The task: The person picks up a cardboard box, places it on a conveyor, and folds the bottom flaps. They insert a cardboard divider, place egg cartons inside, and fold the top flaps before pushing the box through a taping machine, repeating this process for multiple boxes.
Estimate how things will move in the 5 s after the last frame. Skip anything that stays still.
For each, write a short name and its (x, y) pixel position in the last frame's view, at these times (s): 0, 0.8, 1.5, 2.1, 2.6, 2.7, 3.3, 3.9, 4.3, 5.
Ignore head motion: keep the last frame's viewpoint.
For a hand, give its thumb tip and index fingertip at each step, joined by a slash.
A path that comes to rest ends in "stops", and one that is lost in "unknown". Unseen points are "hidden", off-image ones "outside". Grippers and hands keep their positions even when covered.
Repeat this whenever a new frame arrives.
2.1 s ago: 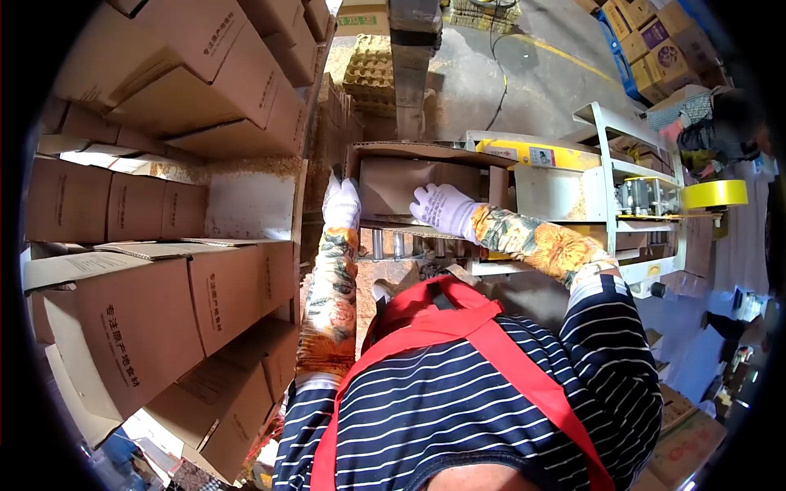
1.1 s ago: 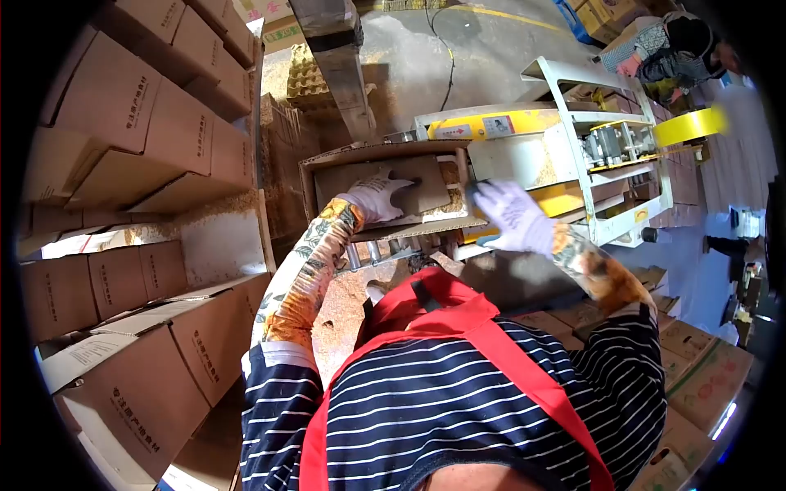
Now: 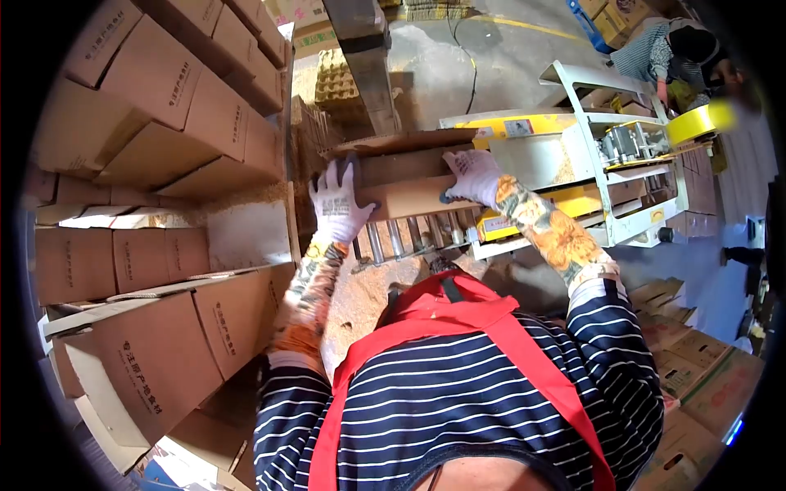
brown cardboard egg box: (405, 182) (435, 177) hidden hidden hidden hidden hidden hidden hidden hidden
brown cardboard egg box: (138, 366) (138, 366) (115, 402) (358, 259) (394, 207) (395, 209) (386, 221) (387, 220) (382, 221) (391, 200)
flat cardboard divider sheet: hidden hidden (60, 360) (323, 124) (388, 175) (378, 183) (368, 191) (365, 197) (388, 218) (391, 200)
left hand: (369, 207)/(344, 160) (420, 188)/(408, 168) (248, 378)/(217, 406) (217, 287)/(192, 229) (360, 265)/(353, 238) (359, 268)/(355, 241) (361, 273)/(336, 239) (356, 241)/(305, 217) (322, 213)/(306, 198) (420, 219)/(416, 168)
right hand: (444, 192)/(452, 166) (456, 205)/(455, 169) unknown

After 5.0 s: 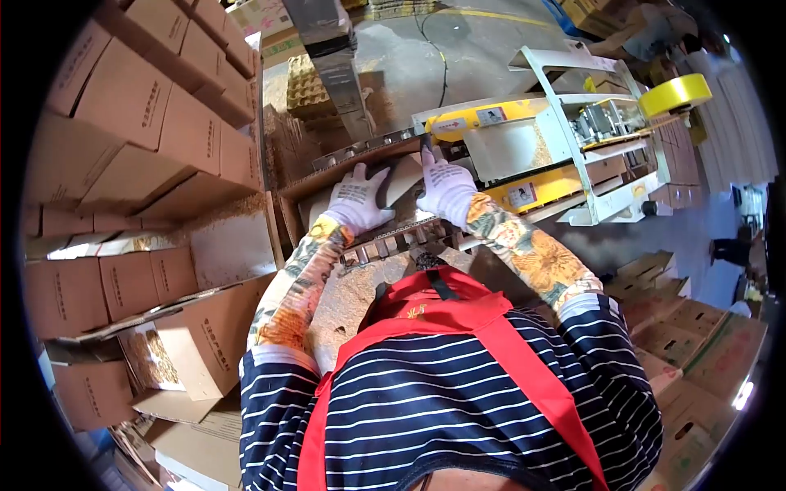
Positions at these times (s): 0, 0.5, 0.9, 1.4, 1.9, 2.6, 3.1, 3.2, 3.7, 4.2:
brown cardboard egg box: (362, 200) (362, 217) (342, 229) (334, 239) (341, 221) (395, 185) (377, 332) (377, 332) hidden hidden
brown cardboard egg box: (184, 347) (184, 347) (184, 347) (184, 347) (184, 347) (184, 347) (171, 351) (173, 346) (284, 228) (373, 197)
flat cardboard divider sheet: (362, 200) (370, 213) (345, 222) (341, 237) hidden hidden hidden hidden hidden hidden
flat cardboard divider sheet: hidden hidden hidden hidden hidden hidden (132, 337) (131, 335) (239, 125) (361, 166)
left hand: (393, 216)/(385, 167) (370, 219)/(359, 193) (358, 263)/(330, 225) (333, 286)/(287, 267) (328, 251)/(281, 253) (364, 189)/(347, 194) (271, 359)/(268, 321) (253, 387)/(242, 345) (227, 380)/(178, 392) (336, 257)/(325, 247)
right hand: (427, 195)/(433, 149) (434, 254)/(424, 211) (398, 241)/(403, 200) (411, 257)/(401, 206) (382, 225)/(392, 188) (415, 205)/(415, 172) (216, 429)/(184, 404) (209, 416)/(186, 407) (480, 176)/(508, 91) (452, 211)/(425, 200)

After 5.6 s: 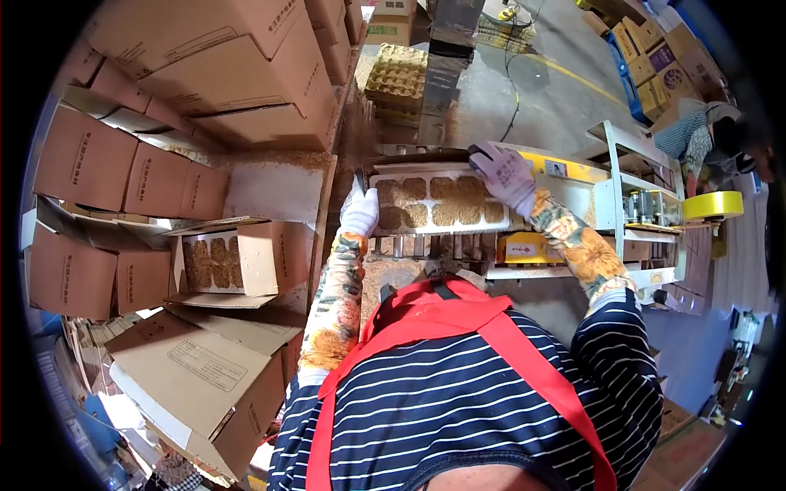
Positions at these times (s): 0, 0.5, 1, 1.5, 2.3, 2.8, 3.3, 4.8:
flat cardboard divider sheet: (432, 168) (432, 199) (444, 199) (431, 198) hidden hidden hidden (434, 194)
left hand: (373, 189)/(353, 172) (386, 184)/(360, 165) (445, 241)/(440, 192) (385, 209)/(361, 178) (425, 237)/(418, 213) (428, 208)/(409, 174) (420, 236)/(420, 184) (388, 192)/(361, 169)
right hand: (479, 168)/(476, 157) (467, 231)/(458, 209) (466, 231)/(460, 187) (458, 228)/(455, 185) (491, 245)/(473, 203) (461, 187)/(463, 152) (454, 236)/(456, 184) (465, 228)/(453, 181)

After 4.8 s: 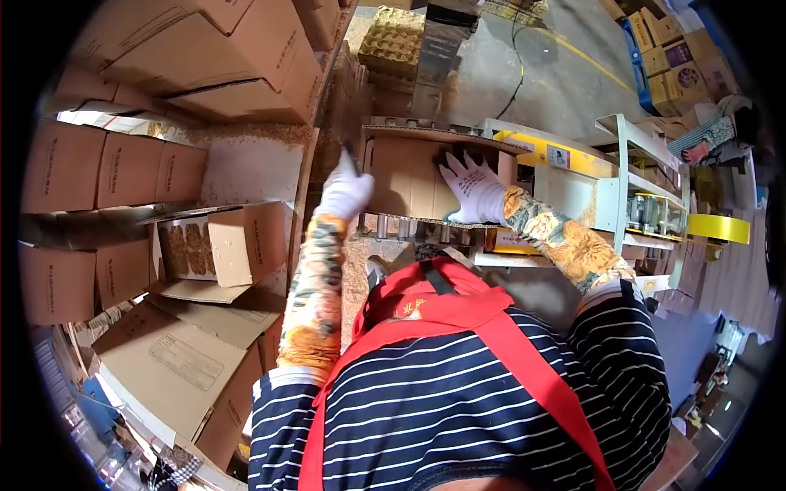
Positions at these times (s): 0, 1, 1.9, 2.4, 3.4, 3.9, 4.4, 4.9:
brown cardboard egg box: (436, 176) (444, 174) (447, 182) (439, 180) (445, 186) (437, 187) stops
flat cardboard divider sheet: (420, 179) (428, 176) (440, 138) (440, 143) hidden hidden hidden hidden
left hand: (369, 175)/(341, 147) (389, 139)/(381, 144) (383, 139)/(396, 137) (409, 186)/(407, 165) (412, 198)/(420, 163) (375, 217)/(389, 156) (384, 258)/(401, 209) (377, 193)/(357, 177)
right hand: (451, 219)/(442, 165) (449, 208)/(448, 153) (489, 170)/(486, 144) (487, 165)/(476, 143) (480, 221)/(471, 198) (484, 234)/(473, 208) (484, 256)/(471, 234) (431, 186)/(446, 144)

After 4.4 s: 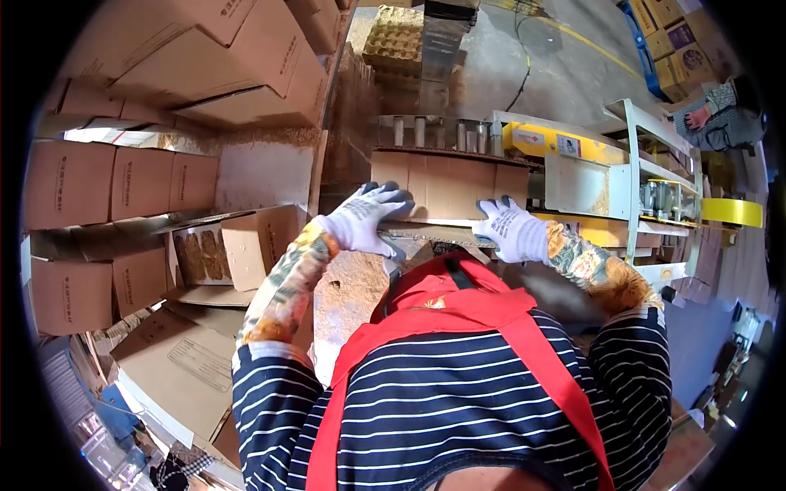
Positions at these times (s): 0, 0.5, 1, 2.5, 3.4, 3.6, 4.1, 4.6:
brown cardboard egg box: (448, 190) (448, 186) (499, 183) hidden hidden hidden hidden hidden
brown cardboard egg box: (230, 253) (230, 253) (230, 253) (450, 169) (442, 161) (443, 154) (451, 157) (458, 157)
flat cardboard divider sheet: hidden hidden hidden (449, 134) (440, 149) (435, 142) (444, 159) (458, 159)
left hand: (396, 256)/(411, 206) (387, 191)/(367, 176) (453, 195)/(454, 180) (391, 213)/(386, 201) (401, 216)/(407, 190) (398, 202)/(383, 166) (405, 202)/(387, 154) (411, 203)/(412, 178)
right hand: (497, 250)/(483, 228) (440, 182)/(451, 138) (438, 193)/(443, 153) (478, 164)/(487, 131) (481, 172)/(466, 162) (492, 164)/(469, 155) (473, 191)/(467, 172) (525, 211)/(524, 153)

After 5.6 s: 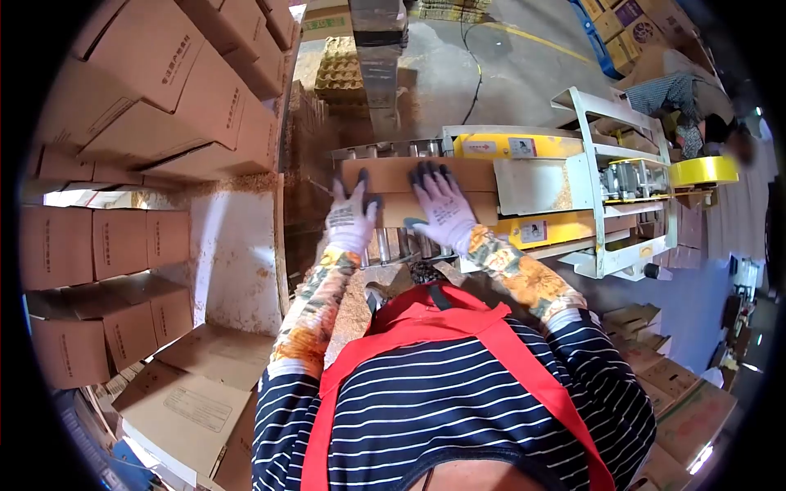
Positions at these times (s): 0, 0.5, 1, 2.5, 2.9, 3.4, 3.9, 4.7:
brown cardboard egg box: (418, 193) (458, 198) hidden hidden hidden hidden hidden hidden
brown cardboard egg box: (184, 417) (184, 417) (196, 393) (211, 246) stops
brown cardboard egg box: (230, 351) (230, 351) hidden (201, 244) (400, 191) (411, 210) (416, 215) (414, 208)
flat cardboard divider sheet: hidden hidden hidden (79, 273) (397, 158) (395, 205) (408, 214) (409, 199)
left hand: (373, 206)/(359, 180) (380, 298)/(375, 288) (268, 396)/(259, 385) (171, 380)/(139, 385) (336, 218)/(296, 185) (356, 258)/(346, 243) (355, 257)/(356, 226) (366, 222)/(341, 199)
right hand: (409, 223)/(414, 179) (266, 385)/(218, 365) (221, 418)/(195, 390) (344, 382)/(309, 321) (467, 237)/(471, 209) (432, 231)/(426, 202) (424, 244)/(418, 217) (458, 232)/(451, 193)

